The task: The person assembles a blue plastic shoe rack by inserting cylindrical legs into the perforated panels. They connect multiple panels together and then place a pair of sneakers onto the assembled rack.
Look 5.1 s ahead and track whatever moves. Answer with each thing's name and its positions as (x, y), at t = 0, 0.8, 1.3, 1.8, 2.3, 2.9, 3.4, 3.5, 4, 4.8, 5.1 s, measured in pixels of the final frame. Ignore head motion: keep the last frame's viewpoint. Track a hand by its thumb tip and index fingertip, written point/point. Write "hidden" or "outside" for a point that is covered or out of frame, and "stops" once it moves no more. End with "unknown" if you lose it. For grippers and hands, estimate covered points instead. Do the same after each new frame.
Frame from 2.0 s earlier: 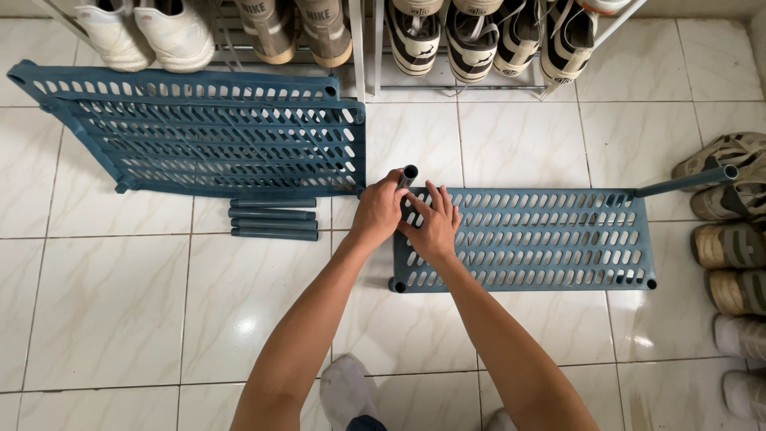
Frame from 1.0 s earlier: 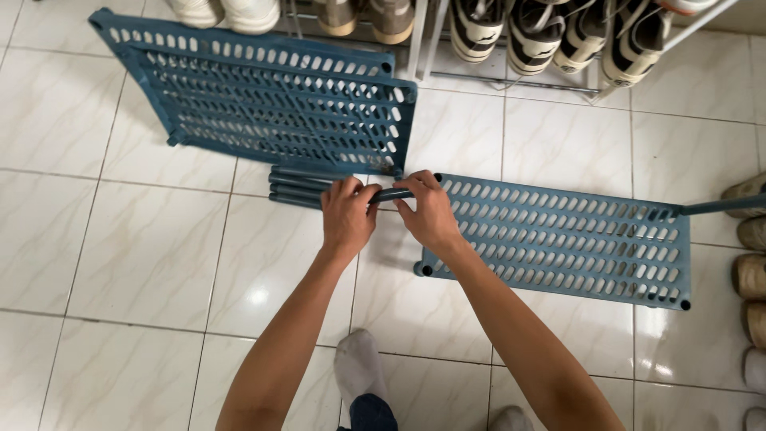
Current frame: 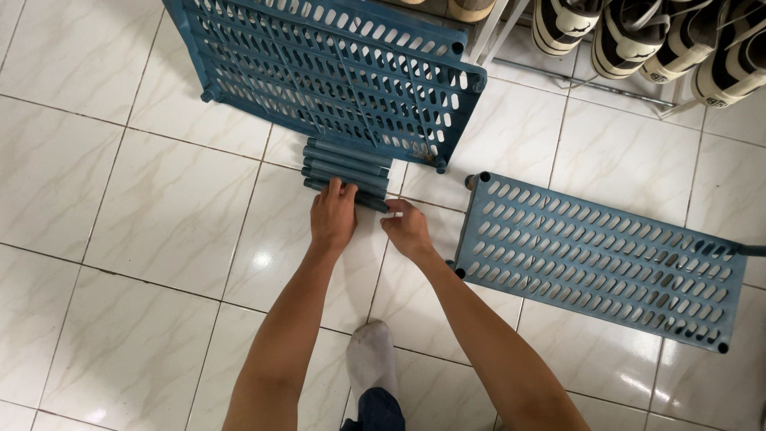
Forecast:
blue perforated shelf panel: (598, 261) (598, 261) (598, 261) (598, 261) (590, 254) (553, 264) (548, 265) (548, 266) stops
long blue plastic tube: (754, 250) (754, 250) (754, 250) (754, 250) (754, 250) (754, 250) (733, 294) (733, 294) (737, 294) (736, 293) (755, 287)
left hand: (347, 206)/(352, 194) (419, 192)/(425, 178) (582, 237)/(603, 227) (578, 309)/(606, 264) (553, 293)/(583, 262) (620, 293)/(638, 261) (631, 298)/(643, 266) stops
right hand: (382, 218)/(386, 198) (492, 209)/(491, 187) (619, 292)/(622, 263) (634, 326)/(648, 283) (607, 308)/(624, 291) (692, 300)/(741, 305) outside outside (765, 274)/(759, 296) (753, 274)/(760, 288) (758, 275)/outside

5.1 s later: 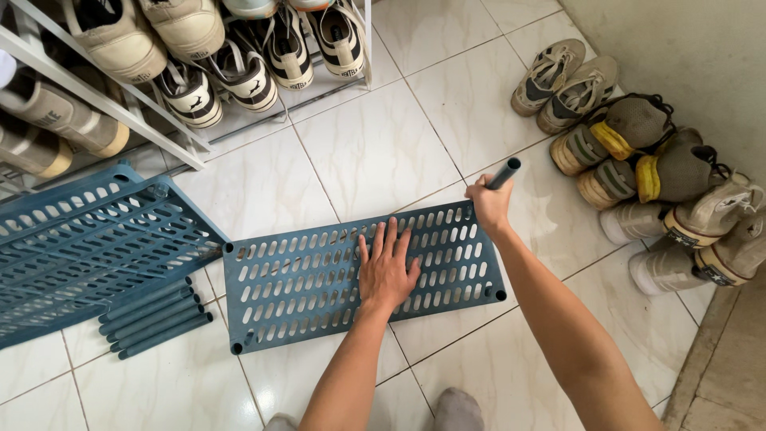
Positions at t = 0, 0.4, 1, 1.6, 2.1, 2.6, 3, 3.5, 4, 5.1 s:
blue perforated shelf panel: (363, 275) (362, 272) (372, 282) (372, 282) (372, 282) (372, 282) (372, 282) (394, 260) (405, 218) (397, 193)
long blue plastic tube: (498, 180) (433, 172) (331, 222) (194, 308) (187, 357) (184, 356) (171, 344) stops
left hand: (416, 260)/(406, 228) (415, 257)/(405, 228) (330, 255)/(309, 229) (163, 348)/(157, 331) (135, 397)/(137, 377) (140, 392)/(122, 388) (187, 343)/(168, 335) (276, 292)/(252, 282) (287, 274)/(265, 255) (253, 246)/(265, 238)
right hand: (468, 185)/(479, 192) (423, 185)/(434, 188) (320, 232)/(333, 249) (177, 318)/(168, 310) (187, 360)/(182, 358) (187, 358)/(181, 352) (230, 339)/(217, 312) (317, 352)/(282, 309) (330, 281)/(311, 262) (332, 197)/(308, 196)

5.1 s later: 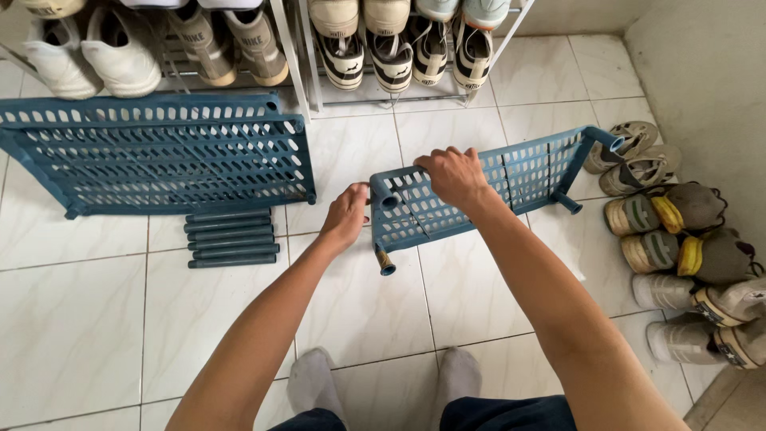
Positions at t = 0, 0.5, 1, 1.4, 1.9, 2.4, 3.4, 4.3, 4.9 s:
blue perforated shelf panel: (481, 189) (484, 194) (457, 193) (448, 189) (440, 182) stops
short blue foot with tape: (384, 261) (384, 261) (384, 261) (384, 261) (365, 239) (346, 219) (347, 217) hidden hidden
left hand: (365, 189)/(369, 189) (375, 219)/(368, 212) (359, 208)/(354, 209) (355, 206)/(349, 203) (345, 242)/(355, 215) (346, 240)/(348, 230) (349, 236)/(344, 222) (355, 225)/(346, 224) (354, 226)/(350, 226)
right hand: (438, 171)/(417, 165) (432, 174)/(422, 143) (422, 255)/(416, 236) (407, 246)/(403, 240) (389, 233)/(386, 231) (361, 235)/(353, 211) (357, 232)/(354, 214) stops

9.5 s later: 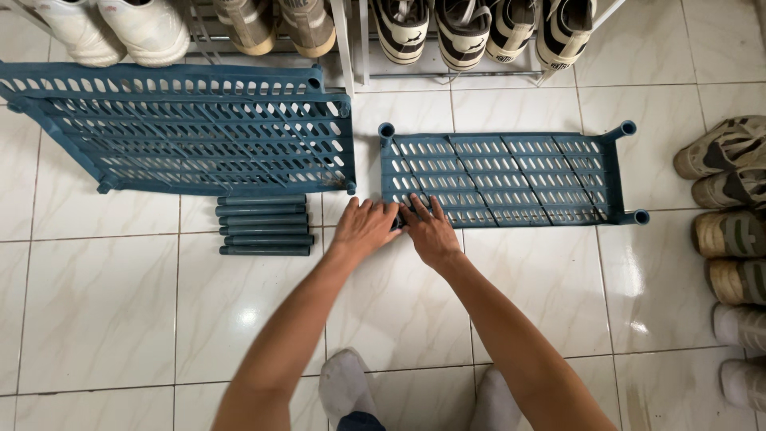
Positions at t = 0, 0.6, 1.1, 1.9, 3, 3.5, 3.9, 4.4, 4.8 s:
short blue foot with tape: (397, 220) (397, 218) (397, 217) hidden (396, 215) (391, 212) (386, 209) (380, 206) (362, 206)
left hand: (398, 232)/(385, 213) (396, 234)/(382, 212) (398, 228)/(382, 217) (402, 223)/(381, 221) (393, 238)/(396, 214) (402, 224)/(379, 222) (392, 230)/(390, 212) (394, 211)/(372, 208) (364, 212)/(359, 204)
right hand: (405, 227)/(400, 200) (402, 227)/(400, 201) (405, 226)/(398, 200) (405, 224)/(396, 200) (402, 226)/(399, 201) (402, 225)/(398, 199) (402, 227)/(398, 201) (400, 227)/(398, 203) (371, 215)/(374, 187)

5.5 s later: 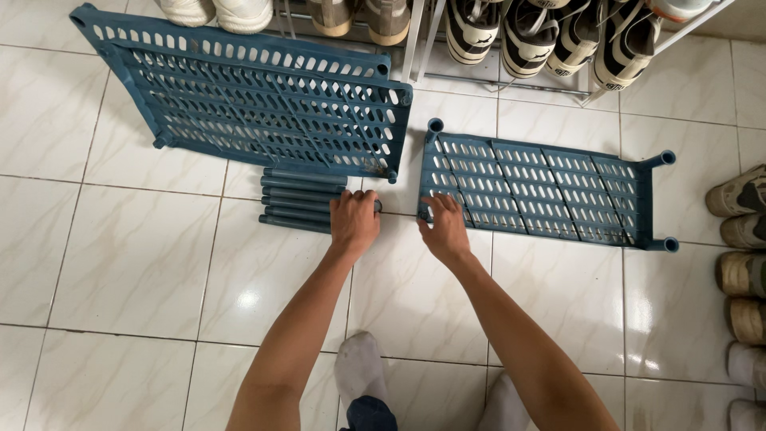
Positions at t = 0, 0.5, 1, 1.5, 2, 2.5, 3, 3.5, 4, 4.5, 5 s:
blue perforated shelf panel: (535, 192) (538, 195) (543, 212) (553, 246) stops
short blue plastic foot: (434, 128) (434, 128) (434, 128) (456, 173) (458, 171) (456, 173) hidden hidden hidden (453, 174) (458, 170)
left hand: (375, 213)/(373, 200) (378, 213)/(373, 195) (423, 228)/(425, 211) (439, 194)/(450, 172) (443, 179)/(452, 174) (451, 186)/(447, 173) (455, 181)/(445, 173) (449, 183)/(444, 172) (451, 186)/(454, 172) (455, 183)/(442, 170) (445, 175)/(458, 165)
right hand: (419, 220)/(422, 197) (449, 235)/(456, 200) (454, 251)/(462, 215) (461, 236)/(479, 200) (446, 246)/(454, 191) (447, 248)/(450, 190) (447, 248)/(450, 191) (445, 247)/(451, 188) stops

